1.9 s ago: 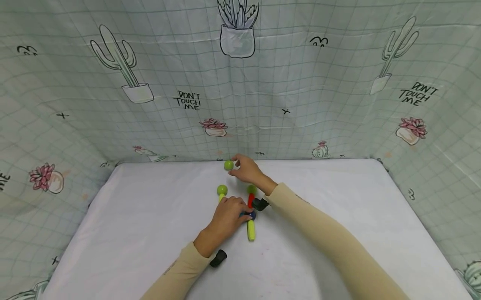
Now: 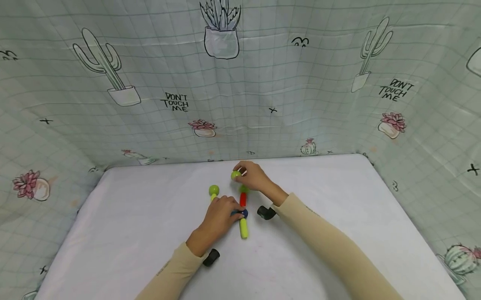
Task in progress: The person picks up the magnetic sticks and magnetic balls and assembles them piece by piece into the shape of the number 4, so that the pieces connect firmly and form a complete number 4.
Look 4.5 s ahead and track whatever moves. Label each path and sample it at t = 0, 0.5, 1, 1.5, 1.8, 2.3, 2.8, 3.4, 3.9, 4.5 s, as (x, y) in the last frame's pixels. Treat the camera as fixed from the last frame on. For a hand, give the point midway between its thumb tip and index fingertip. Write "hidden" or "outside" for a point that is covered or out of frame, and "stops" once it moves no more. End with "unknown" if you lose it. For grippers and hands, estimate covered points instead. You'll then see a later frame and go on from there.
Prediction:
green magnetic ball: (236, 176) (251, 193) (259, 213) (262, 225) (261, 230) (259, 236) (255, 243) (249, 246) (246, 246) (244, 245)
right hand: (236, 175) (251, 192) (259, 211) (262, 223) (260, 228) (258, 234) (256, 241) (251, 243) (250, 243) (247, 241)

